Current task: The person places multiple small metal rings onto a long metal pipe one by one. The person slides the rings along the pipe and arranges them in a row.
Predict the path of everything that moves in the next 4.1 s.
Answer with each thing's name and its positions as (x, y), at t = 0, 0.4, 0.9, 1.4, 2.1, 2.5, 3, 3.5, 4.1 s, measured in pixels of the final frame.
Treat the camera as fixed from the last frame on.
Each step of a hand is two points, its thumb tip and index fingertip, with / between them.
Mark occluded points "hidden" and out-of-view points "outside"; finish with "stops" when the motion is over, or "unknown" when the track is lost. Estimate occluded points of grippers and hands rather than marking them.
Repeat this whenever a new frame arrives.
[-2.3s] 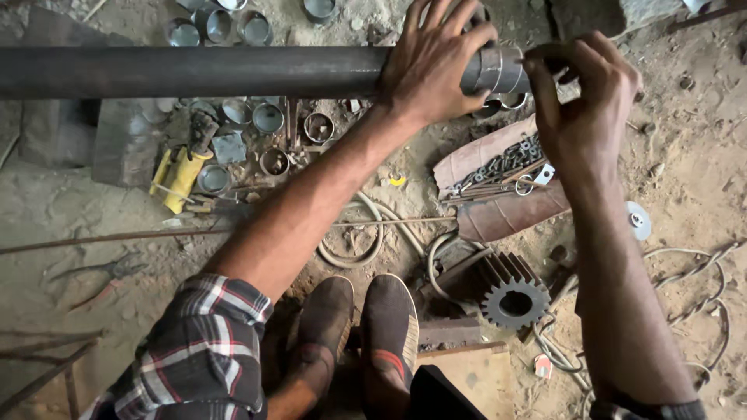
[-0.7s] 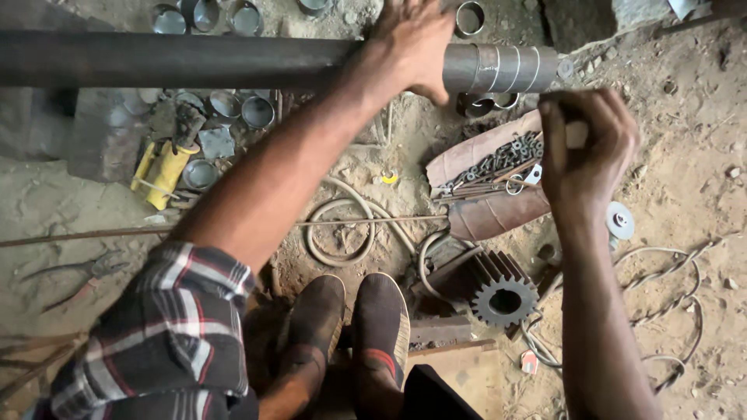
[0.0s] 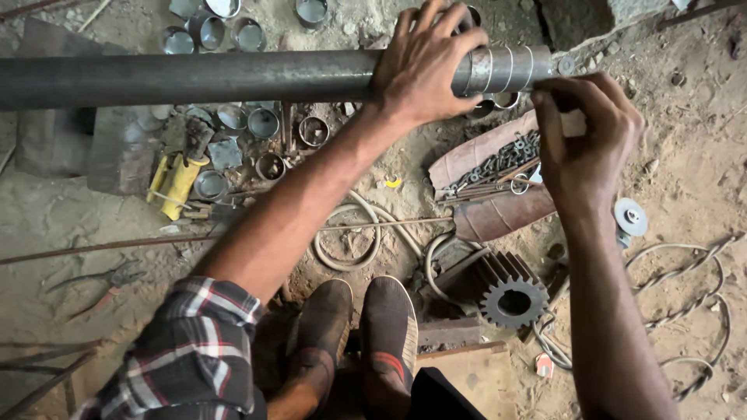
metal ring band: (477, 71) (479, 70) (469, 68) (482, 69) (465, 70) (451, 74) stops
small chalk piece: (531, 90) (485, 56) hidden hidden hidden hidden hidden hidden hidden
left hand: (473, 102)/(477, 32) (474, 100)/(472, 36) (478, 97)/(478, 29) (478, 106)/(477, 27) (453, 105)/(457, 42) (449, 106)/(453, 39) (452, 112)/(462, 34) (455, 110)/(466, 33) (456, 109)/(468, 28)
right hand: (550, 93)/(546, 89) (502, 53)/(503, 53) (486, 56)/(483, 56) (531, 98)/(527, 101) (520, 152)/(521, 150) (507, 160)/(509, 157) (496, 164)/(499, 161) stops

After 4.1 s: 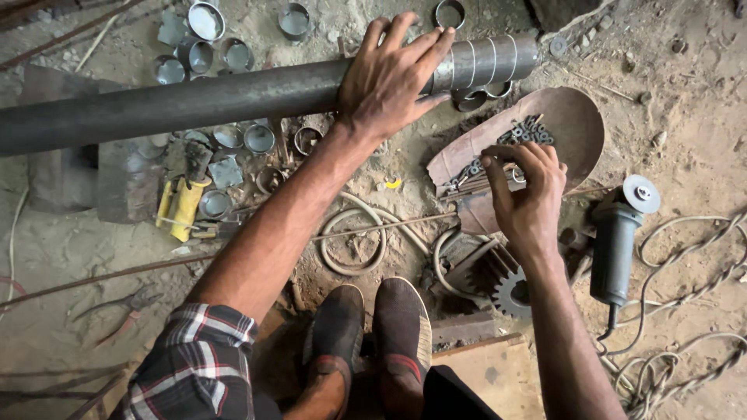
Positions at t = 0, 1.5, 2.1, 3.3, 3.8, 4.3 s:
long dark metal pipe: (273, 92) (270, 94) (255, 95) (257, 96) (255, 97) hidden
small chalk piece: hidden (528, 62) (448, 40) hidden hidden hidden
left hand: (446, 103)/(447, 21) (449, 101)/(436, 32) (451, 99)/(435, 24) (453, 98)/(424, 25) (443, 69)/(437, 22) unknown
right hand: (485, 160)/(487, 154) (535, 67)/(537, 54) (457, 41)/(463, 40) (444, 32)/(439, 26) (446, 67)/(445, 71) (526, 97)/(525, 100)

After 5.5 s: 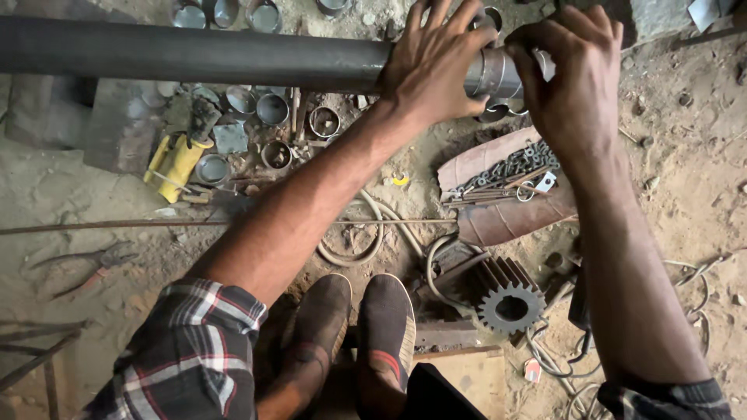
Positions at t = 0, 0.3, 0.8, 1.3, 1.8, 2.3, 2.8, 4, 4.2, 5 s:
small chalk piece: (504, 48) hidden hidden hidden (540, 98) (530, 62) (491, 45) hidden hidden (508, 55)
left hand: (478, 108)/(483, 32) (481, 111)/(479, 24) (485, 109)/(480, 24) (473, 96)/(486, 13) (439, 64)/(445, 33) (483, 106)/(489, 26) (481, 108)/(481, 26) unknown
right hand: (522, 48)/(521, 46) (506, 48)/(503, 39) (501, 47)/(500, 43) (511, 89)/(511, 86) (554, 108)/(557, 102) (541, 64)/(540, 63) (512, 52)/(508, 45) (522, 88)/(523, 84) (552, 106)/(553, 104) (526, 62)/(527, 58)

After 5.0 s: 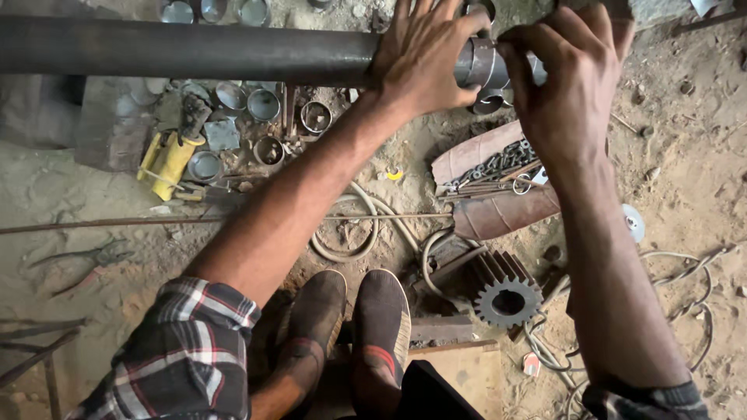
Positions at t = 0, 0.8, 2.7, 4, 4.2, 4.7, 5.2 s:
small chalk piece: (496, 44) (511, 39) hidden (486, 51) (481, 46) (480, 39) hidden
left hand: (472, 96)/(477, 22) (470, 99)/(477, 29) (451, 96)/(447, 13) (468, 97)/(476, 22) (468, 96)/(474, 22) (471, 90)/(473, 17) (472, 95)/(477, 23)
right hand: (514, 51)/(515, 47) (528, 38)/(527, 38) (538, 97)/(541, 91) (507, 56)/(506, 53) (502, 53)/(500, 46) (507, 46)/(501, 37) (508, 55)/(503, 64)

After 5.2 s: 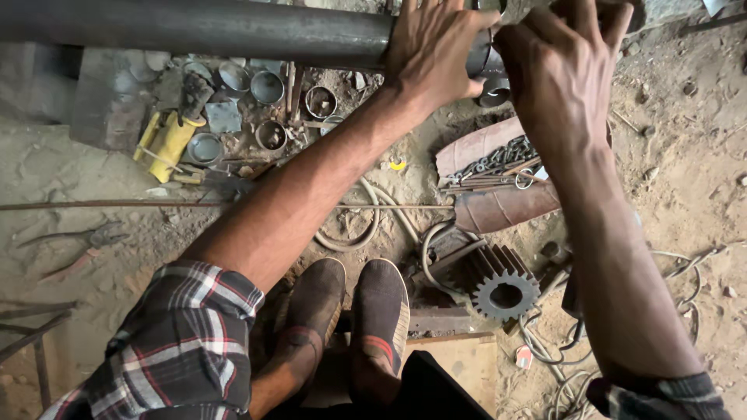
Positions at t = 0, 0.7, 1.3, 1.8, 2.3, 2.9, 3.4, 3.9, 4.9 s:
long dark metal pipe: (285, 34) (294, 33) (315, 39) (310, 41) (310, 42) (302, 45) (306, 46) (315, 45) (301, 44)
metal ring band: (480, 54) (494, 51) (478, 53) (461, 54) (446, 53) (455, 58) (462, 61) stops
left hand: (480, 88)/(490, 13) (479, 88)/(497, 10) (457, 93)/(478, 17) (442, 96)/(463, 9) (430, 94)/(449, 8) (445, 91)/(463, 26) (451, 92)/(471, 30) stops
right hand: (521, 48)/(515, 56) (542, 105)/(546, 107) (542, 129)/(549, 124) (522, 118)/(540, 100) (498, 123)/(508, 112) (482, 123)/(488, 117) (463, 178)/(467, 167) (464, 182)/(471, 170) (477, 157)/(481, 146)

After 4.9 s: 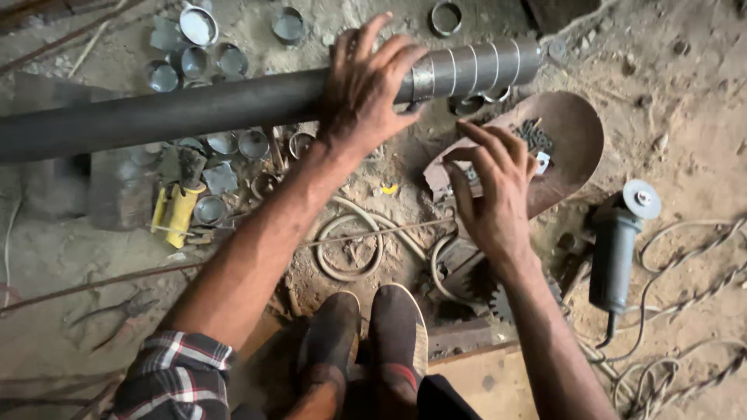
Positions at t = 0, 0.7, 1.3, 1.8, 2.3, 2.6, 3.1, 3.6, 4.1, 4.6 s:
long dark metal pipe: (268, 100) (259, 100) (260, 103) (261, 105) (259, 105) (261, 105) (262, 105) (266, 103) (251, 103) (258, 102)
metal ring band: (423, 77) (433, 72) (438, 75) (438, 76) (436, 77) (436, 77) (434, 84) (429, 69) (420, 75) (426, 76)
left hand: (421, 110)/(417, 48) (427, 99)/outside (431, 100)/outside (434, 94)/outside (427, 101)/(402, 4) (431, 96)/outside (436, 99)/outside (433, 98)/(398, 1) (409, 108)/outside (381, 68)/(384, 40)
right hand: (450, 169)/(451, 158) (437, 32)/(433, 29) (434, 30)/(436, 24) (431, 42)/(430, 21) (429, 39)/(425, 19) (427, 40)/(427, 19) (437, 56)/(437, 64) (438, 96)/(431, 95) (428, 112)/(421, 54) (425, 141)/(429, 90)

